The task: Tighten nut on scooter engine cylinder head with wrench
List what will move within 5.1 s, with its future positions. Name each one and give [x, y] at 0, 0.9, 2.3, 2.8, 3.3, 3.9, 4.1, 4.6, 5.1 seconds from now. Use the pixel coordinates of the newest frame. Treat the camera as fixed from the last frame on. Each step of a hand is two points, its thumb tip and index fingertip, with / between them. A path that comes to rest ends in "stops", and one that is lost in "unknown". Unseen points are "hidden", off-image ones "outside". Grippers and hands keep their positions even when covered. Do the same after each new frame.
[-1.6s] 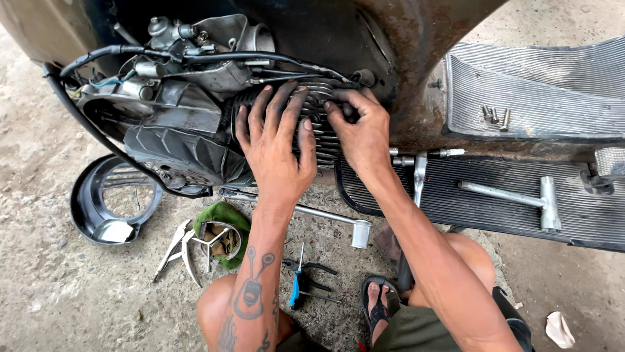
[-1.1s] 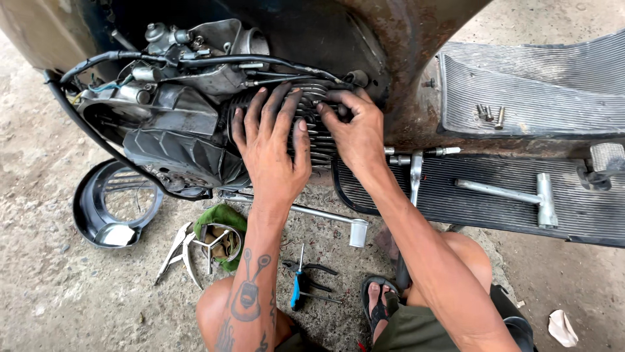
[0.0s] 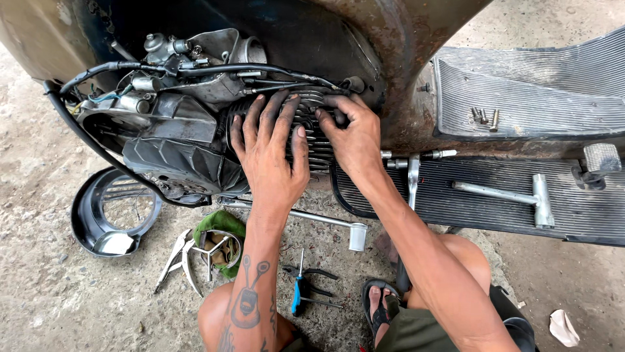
ratchet wrench with black and red handle: [411, 203] [411, 203] [411, 203] [435, 249] [402, 213] [351, 187] [351, 180] [345, 187] [343, 178]
left hand: [298, 129]/[298, 99] [300, 129]/[300, 100] [306, 137]/[303, 106] [305, 140]/[298, 110] [313, 148]/[299, 110] [319, 146]/[306, 107] [318, 147]/[303, 107] [316, 151]/[298, 110] [358, 224]/[348, 160]
right hand: [319, 113]/[318, 102] [322, 112]/[322, 101] [399, 153]/[428, 140] [405, 185]/[407, 178] [375, 139]/[369, 136] [347, 125]/[359, 101] [354, 125]/[355, 106] [347, 117]/[346, 112] [351, 98]/[350, 123]

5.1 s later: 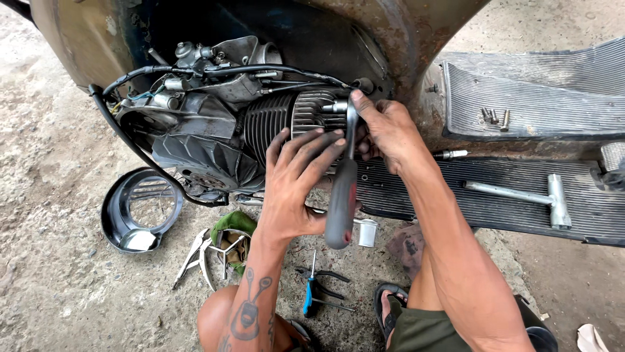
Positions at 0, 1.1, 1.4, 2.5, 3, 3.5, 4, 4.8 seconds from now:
ratchet wrench with black and red handle: [347, 168] [351, 176] [353, 175] [339, 127] [319, 185] [295, 106] [342, 190] [313, 92]
left hand: [357, 204]/[348, 143] [352, 182]/[356, 156] [324, 156]/[340, 116] [329, 100]/[329, 107] [323, 99]/[328, 97] [321, 105]/[328, 98] [319, 111]/[331, 106] [319, 110]/[327, 93]
right hand: [354, 93]/[354, 118] [363, 97]/[354, 111] [356, 99]/[355, 108] [358, 105]/[356, 119] [303, 195]/[314, 149] [301, 27]/[331, 16] [359, 232]/[341, 239] [332, 16]/[354, 16]

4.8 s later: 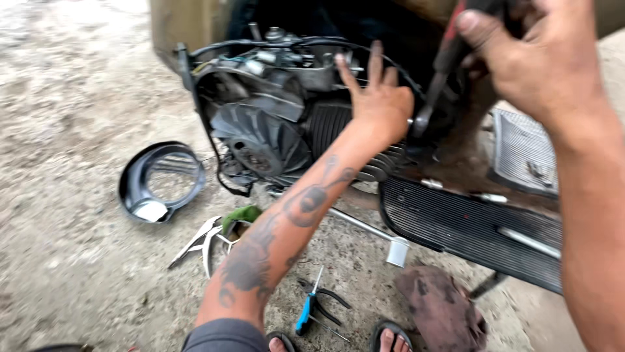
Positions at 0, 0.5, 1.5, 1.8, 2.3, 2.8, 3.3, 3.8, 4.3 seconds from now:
ratchet wrench with black and red handle: [441, 68] [432, 78] [407, 188] [409, 187] [422, 146] [420, 51] [405, 191] [449, 88] [441, 86]
left hand: [395, 112]/[402, 100] [404, 104]/[404, 100] [395, 119]/[415, 110] [397, 117]/[408, 113] [405, 108]/[403, 105] [397, 112]/[410, 82] [395, 109]/[400, 111] [388, 114]/[397, 103] [395, 111]/[405, 89]
right hand: [461, 16]/[483, 20] [428, 51]/[442, 42] [431, 138]/[414, 156] [433, 154]/[419, 153] [411, 179]/[409, 128] [403, 78]/[419, 45] [394, 206]/[393, 206] [442, 83]/[440, 77] [427, 100]/[444, 89]

